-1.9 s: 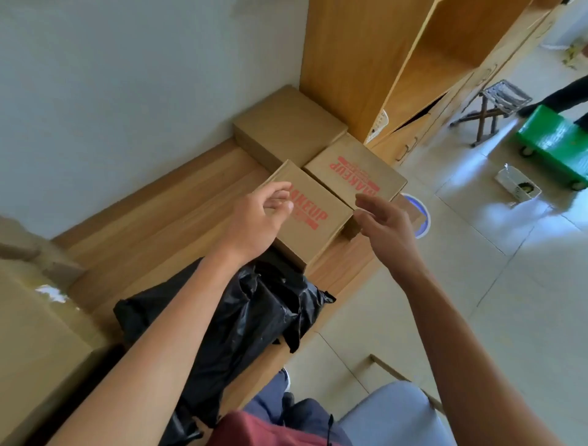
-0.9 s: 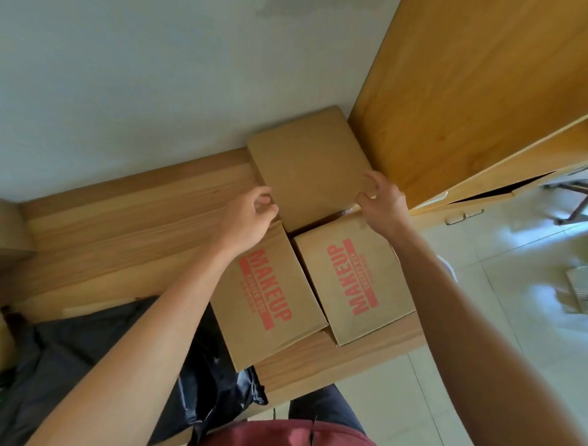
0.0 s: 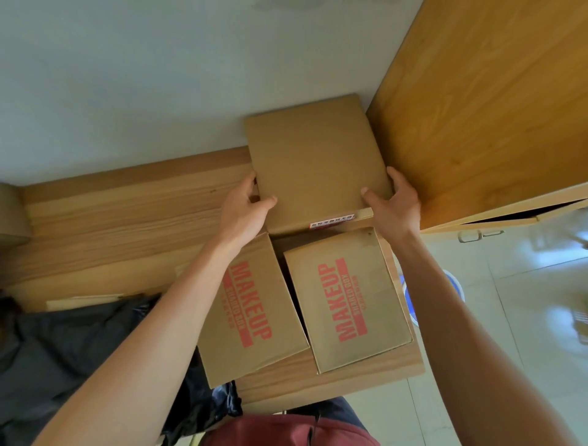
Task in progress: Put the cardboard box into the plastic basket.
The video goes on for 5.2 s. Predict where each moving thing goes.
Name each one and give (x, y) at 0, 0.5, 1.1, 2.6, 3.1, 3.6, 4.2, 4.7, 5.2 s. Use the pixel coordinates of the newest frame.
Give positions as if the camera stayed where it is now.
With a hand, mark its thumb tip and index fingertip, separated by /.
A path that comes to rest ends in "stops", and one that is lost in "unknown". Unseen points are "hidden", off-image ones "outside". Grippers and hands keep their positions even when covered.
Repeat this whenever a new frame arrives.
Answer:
square cardboard box with shipping label and red sticker: (316, 164) (300, 136) (245, 195) (167, 314) (188, 262) (108, 267) (138, 248) (11, 260) outside
left hand: (273, 201)/(271, 174) (234, 206)/(237, 169) (139, 284)/(106, 215) (28, 396)/(32, 319) (47, 437)/(61, 323) (36, 372)/(0, 296) outside outside outside
right hand: (366, 187)/(391, 166) (366, 199)/(407, 168) (335, 304)/(395, 272) (252, 363)/(258, 324) (198, 378)/(289, 326) (211, 424)/(319, 335) (237, 371)/(227, 355) (73, 435)/(136, 344) (81, 399)/(109, 297)

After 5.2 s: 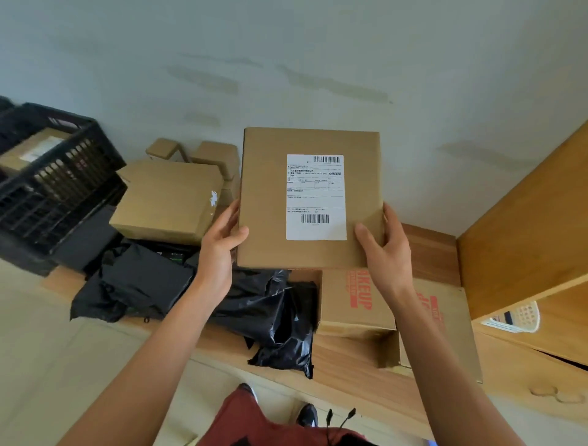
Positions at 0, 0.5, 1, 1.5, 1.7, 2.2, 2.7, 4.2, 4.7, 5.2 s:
square cardboard box with shipping label and red sticker: (311, 197) (205, 203) (53, 199) outside outside outside outside (43, 145) stops
left hand: (248, 232)/(241, 202) (144, 248)/(112, 219) outside outside outside outside outside outside outside outside/(1, 136)
right hand: (361, 222)/(380, 199) (245, 216)/(264, 184) (76, 203)/(87, 166) outside outside outside outside (3, 152)/(34, 137) (9, 151)/(40, 137) (9, 157)/(31, 144)

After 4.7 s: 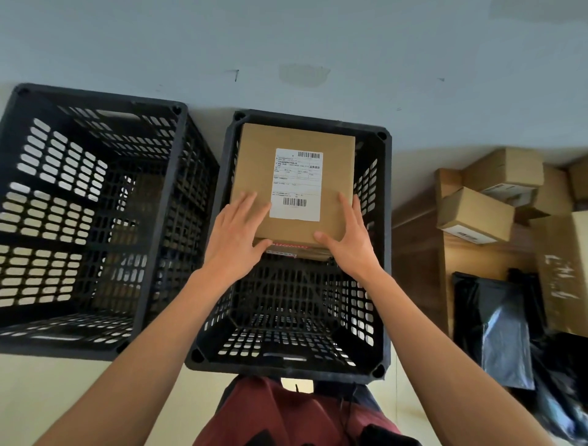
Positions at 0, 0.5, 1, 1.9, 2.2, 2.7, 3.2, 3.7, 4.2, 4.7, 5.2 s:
square cardboard box with shipping label and red sticker: (293, 187) (294, 187) (292, 190) (317, 207) stops
square cardboard box with shipping label and torn white patch: (562, 271) (562, 271) (562, 271) (562, 271) (562, 271) (562, 271) (562, 271) (587, 258) outside outside outside
left hand: (270, 240)/(266, 201) (269, 237)/(267, 203) (271, 238)/(267, 202) (556, 371)/(565, 329) outside outside outside outside/(571, 262) outside outside outside
right hand: (315, 234)/(342, 193) (317, 243)/(328, 207) (317, 244)/(329, 210) outside outside outside outside outside outside outside outside

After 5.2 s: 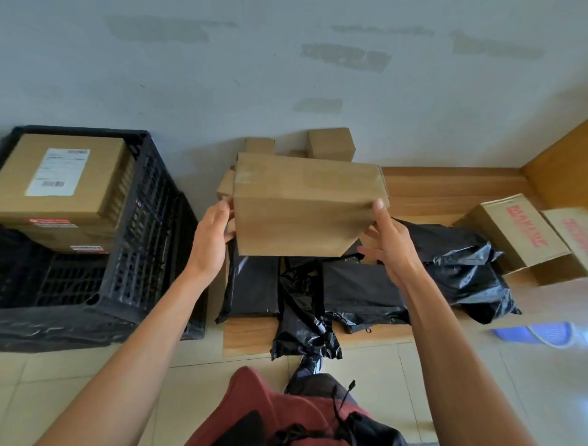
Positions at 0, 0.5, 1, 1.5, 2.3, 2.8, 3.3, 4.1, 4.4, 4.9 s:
square cardboard box with shipping label and torn white patch: (308, 204) (285, 215) (291, 211) (301, 182) (281, 177) (272, 177) (173, 212) outside outside outside
left hand: (223, 204)/(241, 196) (208, 198)/(229, 214) (219, 202)/(223, 196) (274, 226)/(251, 208) (214, 214)/(206, 195) (220, 235)/(195, 203) (130, 292)/(86, 261) outside outside outside
right hand: (379, 198)/(363, 207) (341, 236)/(351, 207) (356, 227)/(345, 220) (308, 230)/(353, 232) (342, 218)/(364, 189) (334, 219)/(352, 190) (251, 236)/(261, 202) outside outside outside

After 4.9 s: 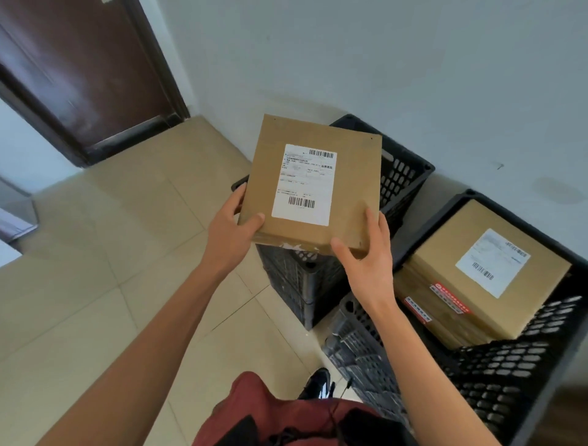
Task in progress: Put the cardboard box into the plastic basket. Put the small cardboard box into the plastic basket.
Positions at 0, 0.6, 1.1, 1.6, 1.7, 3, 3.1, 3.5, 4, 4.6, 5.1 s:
square cardboard box with shipping label and torn white patch: (312, 184) (342, 159) (347, 186) (342, 201) (344, 202) (347, 203) (347, 203) (340, 202) (340, 202) (340, 202) hidden
left hand: (259, 214)/(251, 182) (297, 156)/(295, 135) (304, 177)/(310, 159) (308, 195)/(314, 183) (312, 198)/(316, 185) (302, 213)/(317, 199) (302, 211)/(315, 201) (316, 189)/(323, 185) (367, 194)/(382, 194) outside outside
right hand: (334, 240)/(367, 206) (342, 190)/(379, 174) (329, 202)/(361, 196) (329, 218)/(353, 212) (330, 220)/(354, 214) (329, 233)/(341, 217) (328, 234)/(341, 217) (329, 209)/(339, 208) (390, 242)/(402, 238) outside outside

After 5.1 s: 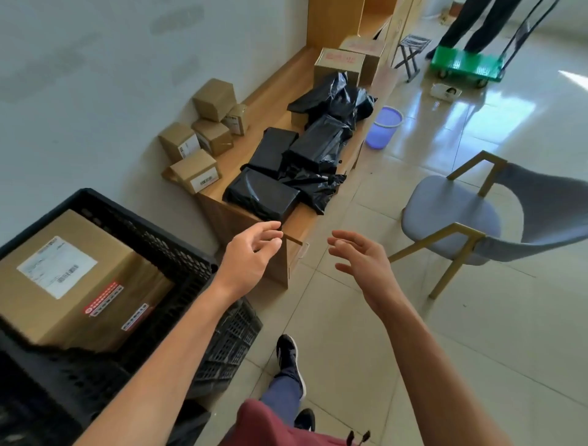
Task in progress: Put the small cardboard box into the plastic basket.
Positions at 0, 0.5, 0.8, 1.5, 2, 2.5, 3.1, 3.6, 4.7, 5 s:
small cardboard box with wraparound label: (195, 171) (195, 171) (195, 171) (195, 171) (195, 171) (197, 169) (210, 132) (216, 100) (220, 102) (216, 91)
left hand: (277, 237)/(280, 222) (295, 168)/(297, 158) (284, 145)/(285, 137) (235, 150)/(223, 144) (191, 172)/(171, 175) (189, 173)/(185, 171) (202, 134)/(189, 131) (240, 103)/(206, 105) (233, 111)/(199, 102) (224, 99)/(201, 94)
right hand: (339, 241)/(332, 232) (342, 169)/(336, 162) (329, 144)/(323, 139) (268, 134)/(262, 135) (220, 153)/(216, 145) (212, 161)/(206, 153) (226, 126)/(221, 117) (242, 106)/(234, 115) (246, 87)/(238, 78) (242, 75)/(233, 63)

